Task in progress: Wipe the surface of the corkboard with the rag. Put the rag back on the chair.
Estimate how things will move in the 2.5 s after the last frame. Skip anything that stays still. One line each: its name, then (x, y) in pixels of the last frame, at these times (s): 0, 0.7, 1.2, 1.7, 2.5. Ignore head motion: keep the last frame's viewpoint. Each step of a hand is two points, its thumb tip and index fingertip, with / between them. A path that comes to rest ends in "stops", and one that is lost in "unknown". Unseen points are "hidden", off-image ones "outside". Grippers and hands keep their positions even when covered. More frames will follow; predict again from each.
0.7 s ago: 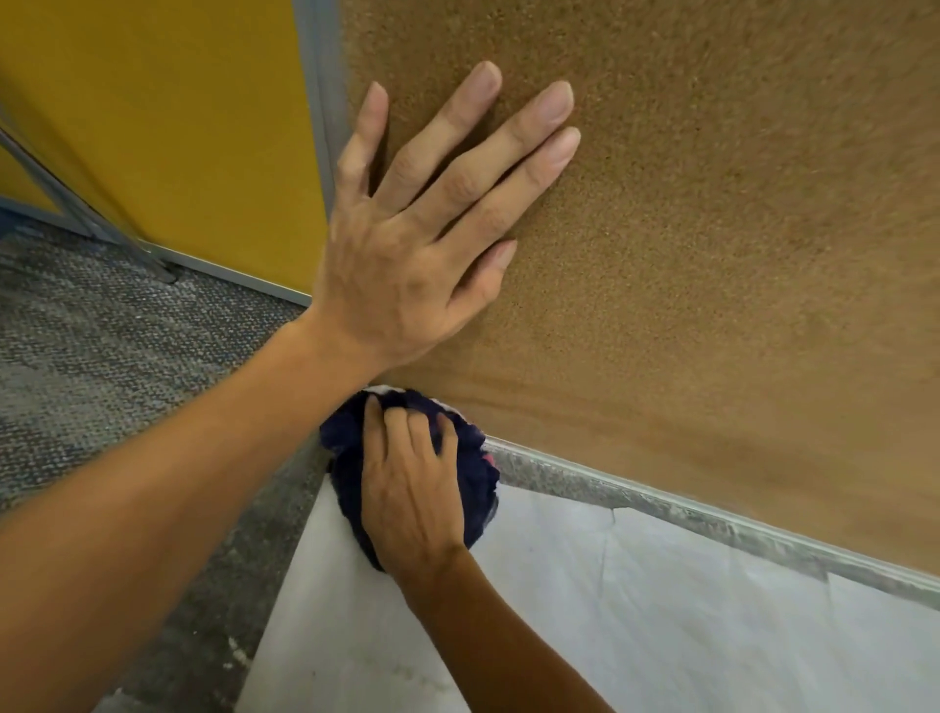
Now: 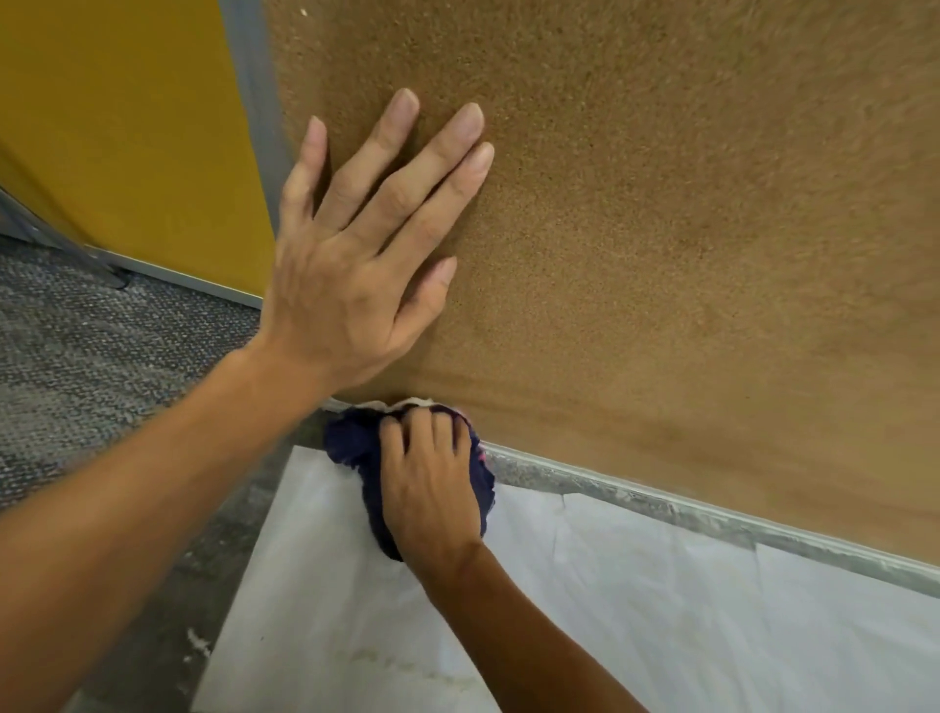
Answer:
dark blue rag: (411, 468) (488, 525) (569, 501) (473, 377) hidden
left hand: (436, 234)/(449, 137) (441, 257)/(450, 160) (495, 418)/(484, 414) (402, 295)/(401, 285) unknown
right hand: (385, 465)/(397, 438) (495, 515)/(510, 505) (538, 449)/(546, 421) (424, 365)/(449, 273) unknown

